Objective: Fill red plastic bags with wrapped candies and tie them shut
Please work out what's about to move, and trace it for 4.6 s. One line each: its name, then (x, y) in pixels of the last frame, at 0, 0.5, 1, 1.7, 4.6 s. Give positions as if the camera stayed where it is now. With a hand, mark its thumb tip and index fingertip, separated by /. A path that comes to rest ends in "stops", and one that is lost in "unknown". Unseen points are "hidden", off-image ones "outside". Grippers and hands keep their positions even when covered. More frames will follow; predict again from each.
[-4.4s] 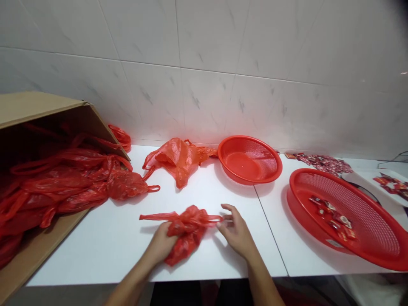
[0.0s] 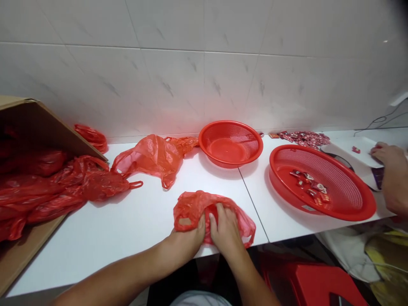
red plastic bag: (212, 214) (221, 212) (224, 211) stops
left hand: (193, 229)/(204, 221) (210, 228)/(210, 193) (208, 222)/(209, 187) (209, 219)/(208, 187) (211, 217)/(213, 188)
right hand: (213, 215)/(214, 207) (228, 236)/(227, 202) (328, 217)/(346, 224) (338, 190)/(343, 194) (300, 153)/(303, 153)

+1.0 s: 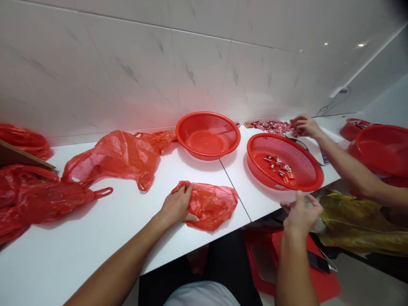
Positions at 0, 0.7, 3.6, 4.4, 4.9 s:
handful of wrapped candies: hidden hidden (280, 145) (205, 204) (206, 202)
left hand: (194, 220)/(192, 184) (195, 216)/(191, 184) (197, 214)/(196, 185) (190, 237)/(205, 193) (197, 220)/(194, 194)
right hand: (295, 194)/(307, 196) (301, 170)/(304, 173) (272, 142)/(275, 141) (204, 199)/(204, 198) (259, 156)/(258, 154)

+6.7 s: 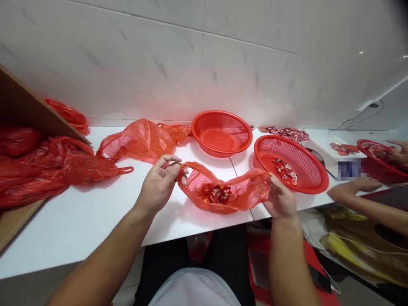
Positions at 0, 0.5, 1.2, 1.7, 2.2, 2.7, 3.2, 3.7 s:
red plastic bag: (222, 190) (226, 199) (209, 203) (190, 212) (194, 216) (190, 217) (164, 211) (173, 201)
left hand: (181, 166)/(179, 163) (188, 180)/(187, 170) (191, 158)/(190, 144) (190, 184)/(191, 185) (195, 201)/(209, 193) (192, 188)/(198, 184) (161, 181)/(164, 187) (141, 186)/(138, 187)
right hand: (271, 178)/(266, 179) (270, 202)/(263, 210) (256, 166)/(249, 145) (189, 174)/(191, 190) (203, 202)/(192, 202) (197, 183)/(195, 191) (171, 185)/(168, 191) (203, 193)/(198, 192)

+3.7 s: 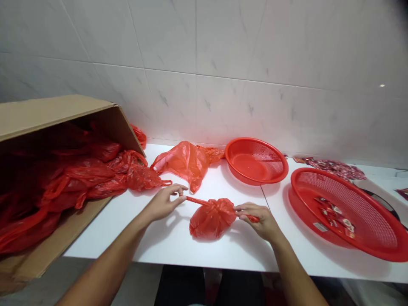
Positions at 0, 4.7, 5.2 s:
red plastic bag: (212, 218) (127, 168) (127, 168)
red plastic bag: (182, 162) hidden (243, 224)

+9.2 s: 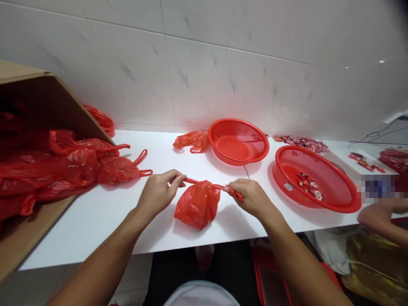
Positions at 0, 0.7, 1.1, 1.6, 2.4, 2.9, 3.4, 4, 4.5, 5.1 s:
red plastic bag: (198, 204) (131, 184) (107, 196) stops
small red plastic bag: (192, 141) (192, 141) (192, 141) (195, 144) (214, 185) (226, 188) (223, 187) (240, 198) (234, 201) (244, 205)
left hand: (185, 178)/(184, 183) (119, 186)/(122, 171) (161, 161)/(160, 156) (186, 148)/(185, 144) (185, 194)/(196, 193) (205, 196)/(217, 170) (199, 155)/(195, 137) (225, 209)/(228, 184) (222, 211)/(221, 183) (226, 206)/(227, 186)
right hand: (225, 191)/(229, 199) (231, 186)/(227, 189) (234, 180)/(234, 188) (235, 178)/(235, 186) (240, 179)/(241, 185) (256, 187)/(254, 192) (257, 189)/(252, 193) (265, 187)/(264, 187) (247, 212)/(245, 197) (327, 199)/(322, 199)

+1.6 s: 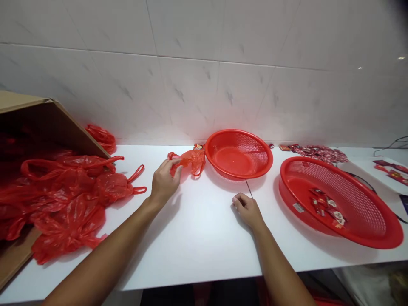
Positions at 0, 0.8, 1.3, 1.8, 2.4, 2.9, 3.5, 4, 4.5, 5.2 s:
small red plastic bag: (189, 162) (205, 214) (219, 221) (215, 222) (239, 231) (235, 230) (247, 238) (248, 246) (234, 247) (228, 226)
large red mesh basket: (338, 201) (338, 201) (338, 201) (338, 201) (338, 201) (338, 201) (335, 196) (318, 194) (253, 169) (354, 160)
small heap of wrapped candies: (327, 207) (327, 207) (327, 207) (327, 207) (327, 207) (327, 207) (333, 207) (316, 219) (259, 194) (220, 210)
left hand: (180, 166)/(180, 161) (172, 222)/(186, 219) (197, 223)/(210, 193) (179, 183)/(176, 161) (221, 240)/(226, 207) (218, 241)/(218, 205) (222, 235)/(225, 210) (224, 246)/(234, 218) (217, 249)/(216, 215) (212, 223)/(211, 211)
right hand: (233, 200)/(234, 209) (235, 205)/(238, 212) (251, 220)/(251, 225) (252, 223)/(249, 225) (262, 222)/(262, 220) (247, 244)/(246, 224) (351, 231)/(344, 230) (323, 251)/(315, 245) (273, 229)/(272, 227) (315, 231)/(323, 219)

